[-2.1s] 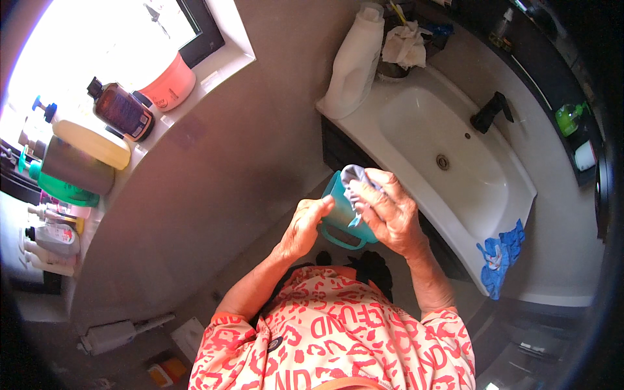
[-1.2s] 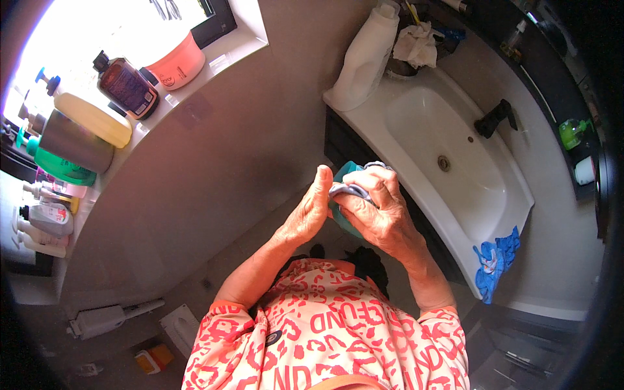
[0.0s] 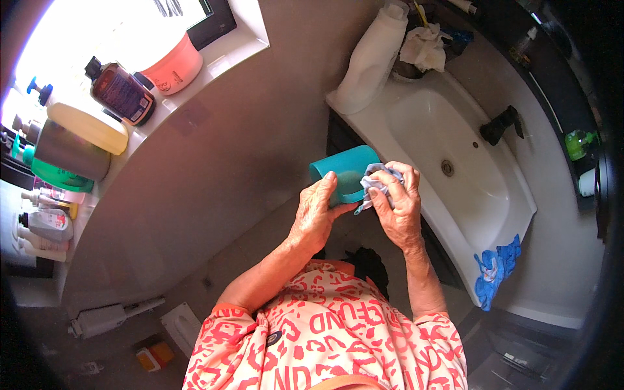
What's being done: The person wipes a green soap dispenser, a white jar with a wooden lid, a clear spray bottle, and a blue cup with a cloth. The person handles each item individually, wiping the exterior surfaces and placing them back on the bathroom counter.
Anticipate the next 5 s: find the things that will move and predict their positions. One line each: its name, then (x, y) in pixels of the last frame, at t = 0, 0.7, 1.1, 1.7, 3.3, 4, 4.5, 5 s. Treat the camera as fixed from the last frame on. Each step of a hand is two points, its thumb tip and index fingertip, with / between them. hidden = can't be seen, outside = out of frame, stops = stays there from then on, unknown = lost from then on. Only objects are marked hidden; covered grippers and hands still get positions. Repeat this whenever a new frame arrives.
teal plastic cup with handles: (345, 175) (344, 169) (343, 170) (346, 159) (356, 173) (351, 170) (349, 174) (356, 169)
light blue-grey cloth: (376, 183) (364, 187) (373, 179) (349, 185) (357, 190) (363, 176) (382, 170) (350, 195)
left hand: (330, 172)/(348, 174) (338, 177)/(349, 188) (329, 170)/(343, 172) (319, 164)/(349, 166) (326, 176)/(353, 177) (334, 178)/(345, 170) (333, 180)/(339, 171) (323, 175)/(347, 178)
right hand: (369, 193)/(373, 177) (355, 206)/(361, 188) (368, 189)/(373, 173) (338, 195)/(342, 177) (345, 202)/(347, 186) (361, 181)/(365, 169) (379, 175)/(381, 160) (342, 204)/(339, 191)

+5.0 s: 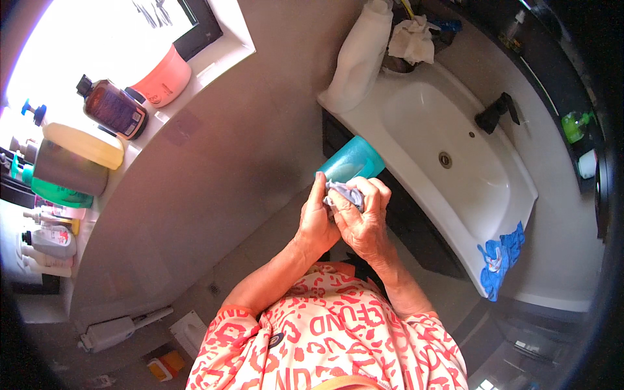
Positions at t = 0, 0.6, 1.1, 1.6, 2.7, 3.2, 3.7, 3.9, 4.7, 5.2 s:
teal plastic cup with handles: (351, 168) (341, 169) (350, 161) (348, 176) (338, 170) (340, 175) (337, 163) (337, 163) (344, 169) (340, 176)
light blue-grey cloth: (346, 194) (365, 178) (369, 177) (383, 158) (346, 155) (359, 154) (335, 181) (335, 167) (357, 179) (376, 167)
left hand: (319, 175)/(343, 177) (332, 182)/(345, 187) (333, 173)/(345, 160) (332, 176)/(344, 172) (320, 169)/(349, 167) (327, 175)/(342, 167) (302, 166)/(336, 161) (307, 165)/(336, 156) (313, 164)/(348, 161) (311, 167)/(329, 167)
right hand: (339, 203)/(334, 191) (359, 180)/(367, 174) (367, 183)/(373, 174) (381, 159)/(388, 150) (336, 178)/(341, 155) (359, 165)/(362, 146) (324, 200)/(322, 174) (340, 183)/(343, 157) (354, 192)/(374, 166) (383, 177)/(375, 158)

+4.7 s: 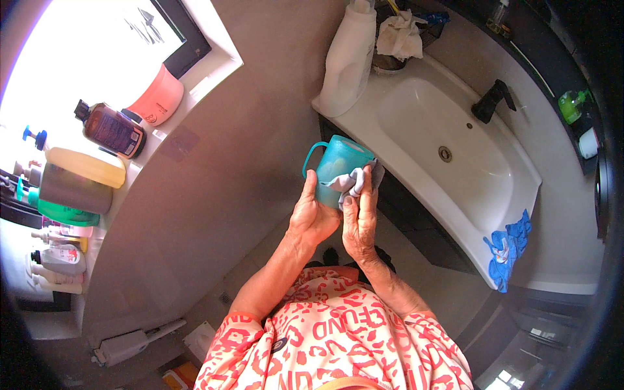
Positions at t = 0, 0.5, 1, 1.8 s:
teal plastic cup with handles: (341, 173) (339, 179) (343, 200) (355, 201)
light blue-grey cloth: (354, 181) (373, 168) (370, 190) (380, 177)
left hand: (310, 169)/(345, 164) (309, 173)/(327, 171) (318, 179)/(335, 177) (338, 186)/(347, 187)
right hand: (352, 194)/(370, 167) (380, 177)/(371, 159) (370, 202)/(362, 177) (380, 186)/(383, 167)

